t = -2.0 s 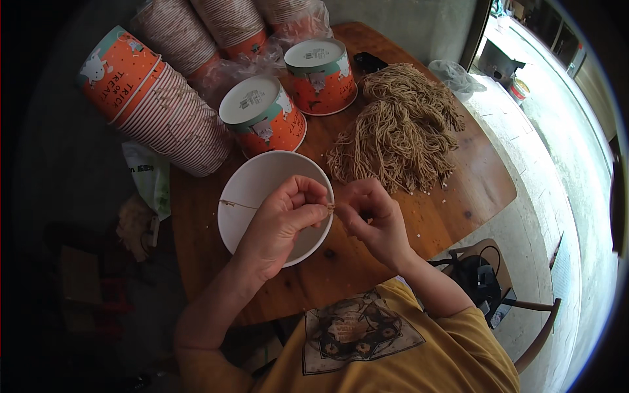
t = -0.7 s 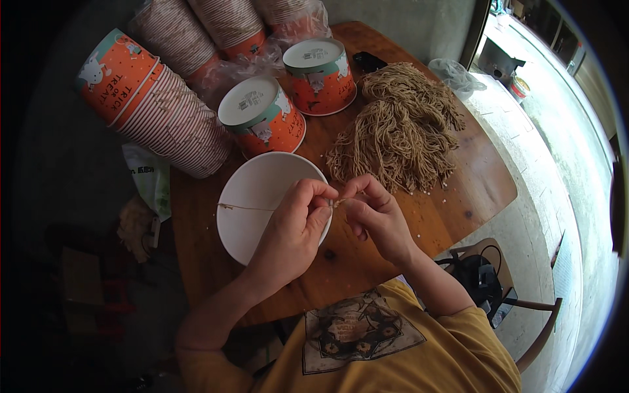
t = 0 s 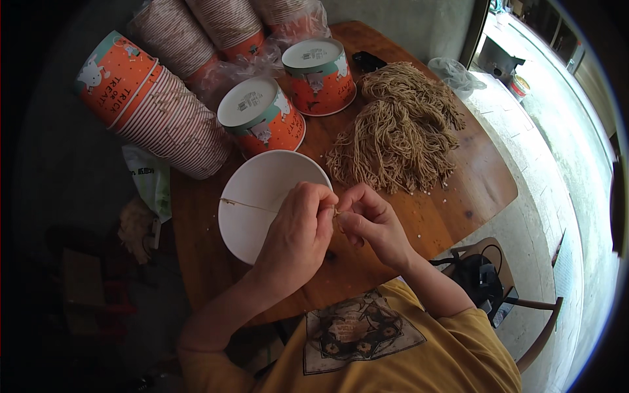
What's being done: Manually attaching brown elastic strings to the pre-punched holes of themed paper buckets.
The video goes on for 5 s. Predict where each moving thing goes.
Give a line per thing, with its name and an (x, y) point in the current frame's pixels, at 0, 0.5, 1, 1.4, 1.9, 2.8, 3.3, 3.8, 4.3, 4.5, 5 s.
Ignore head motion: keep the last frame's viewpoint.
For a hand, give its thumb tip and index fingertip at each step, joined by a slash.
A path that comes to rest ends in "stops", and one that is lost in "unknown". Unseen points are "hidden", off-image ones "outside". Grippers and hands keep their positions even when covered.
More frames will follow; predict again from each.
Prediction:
orange Halloween paper bucket: (269, 203) (268, 202) (270, 203) (277, 199) (274, 196) (290, 229) (175, 207) (105, 29) (121, 75) (119, 78) (111, 66)
orange Halloween paper bucket: (116, 78) (116, 78) (116, 78) (116, 78) (116, 78) (116, 78) (116, 78) (116, 78) (115, 88) (115, 93) (114, 104)
brown elastic string: (263, 208) (259, 203) (259, 209) (339, 191) (275, 206) (338, 238) hidden hidden hidden hidden hidden
left hand: (330, 217)/(329, 202) (325, 214)/(327, 201) (326, 213)/(319, 207) (315, 254)/(305, 245) (325, 249)/(320, 235) (308, 260)/(306, 258) (93, 160)/(103, 134) (56, 75)/(76, 54) (96, 104)/(109, 90) (96, 109)/(107, 96) (95, 110)/(103, 100)
right hand: (342, 214)/(344, 211) (340, 219)/(342, 215) (337, 232)/(338, 226) (375, 192)/(369, 181) (312, 238)/(301, 236) (392, 185)/(396, 184) (288, 276)/(257, 195) (104, 30)/outside (125, 78)/(151, 42) (128, 75)/(152, 44) (139, 61)/(150, 54)

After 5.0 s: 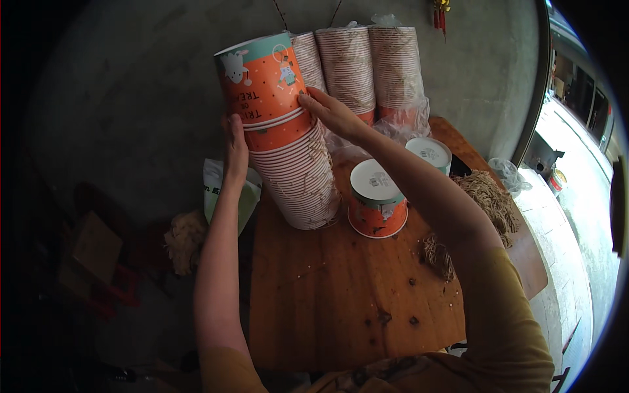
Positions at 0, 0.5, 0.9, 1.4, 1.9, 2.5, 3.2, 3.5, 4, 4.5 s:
orange Halloween paper bucket: (262, 81) (272, 24) (310, 3) outside (321, 9) (278, 32) (270, 97) stops
orange Halloween paper bucket: (274, 124) (273, 57) (313, 25) (370, 19) (320, 44) (276, 73) hidden hidden hidden hidden
brown elastic string: hidden hidden (271, 51) (395, 65) hidden hidden hidden hidden hidden hidden
left hand: (235, 114)/(232, 107) (230, 36)/(225, 46) (261, 2)/(255, 16) outside/(324, 9) (273, 19)/(278, 24) (232, 54)/(239, 61) (236, 126)/(248, 124) (237, 132)/(250, 126) (350, 204)/(350, 184) (353, 192)/(344, 188)
right hand: (302, 97)/(300, 93) (310, 44)/(302, 56) (356, 18)/(343, 32) (404, 14)/(399, 23) (339, 35)/(369, 37) (287, 63)/(323, 58) (292, 128)/(319, 106) (295, 130)/(320, 111) (442, 179)/(433, 173) (430, 208)/(419, 201)

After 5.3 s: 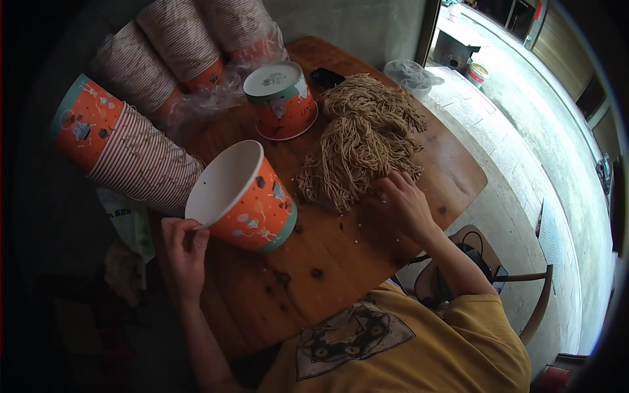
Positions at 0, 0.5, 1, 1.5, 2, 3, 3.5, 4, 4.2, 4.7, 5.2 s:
orange Halloween paper bucket: (241, 198) (257, 202) (257, 202) (251, 200) (252, 204) (252, 203) (250, 218) (245, 219) (247, 218) (251, 217) (256, 213)
brown elastic string: hidden (357, 207) (336, 214) (318, 257) (324, 234) (301, 228) (300, 218) (282, 195) (283, 193) (293, 198) (307, 192)
left hand: (205, 228)/(198, 227) (246, 255)/(235, 248) (226, 258)/(221, 238) (300, 220)/(292, 196) (280, 238)/(279, 222) (279, 226)/(287, 222) (266, 205)/(266, 206) (280, 209)/(284, 202) (284, 208)/(289, 202) (286, 196)/(290, 195) (302, 198)/(310, 198)
right hand: (375, 198)/(378, 191) (364, 237)/(361, 231) (356, 233)/(346, 225) (298, 349)/(290, 343) (311, 254)/(312, 248) (292, 229)/(300, 227) (306, 222)/(310, 213) (284, 201)/(284, 202) (288, 200)/(286, 199) (281, 187)/(275, 184) (307, 166)/(309, 158)

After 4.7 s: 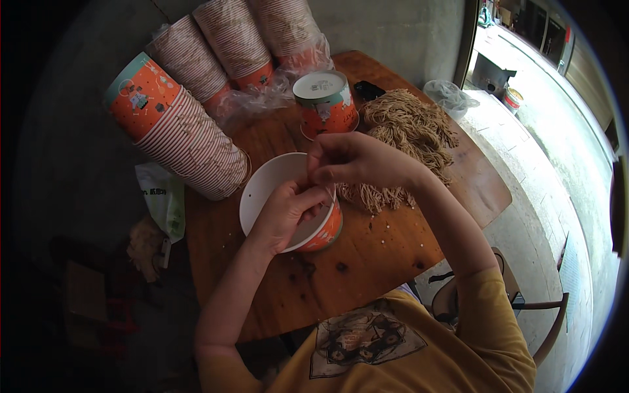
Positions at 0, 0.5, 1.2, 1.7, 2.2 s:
brown elastic string: (331, 189) (344, 187) (342, 179) (345, 187) (342, 196)
left hand: (324, 187)/(328, 187) (339, 191)/(346, 193) (338, 194)/(343, 188) (338, 203)/(335, 188) (342, 203)/(340, 183)
right hand: (322, 176)/(317, 173) (346, 163)/(348, 157) (347, 208)/(351, 202) (355, 191)/(356, 183) (351, 198)/(353, 192)

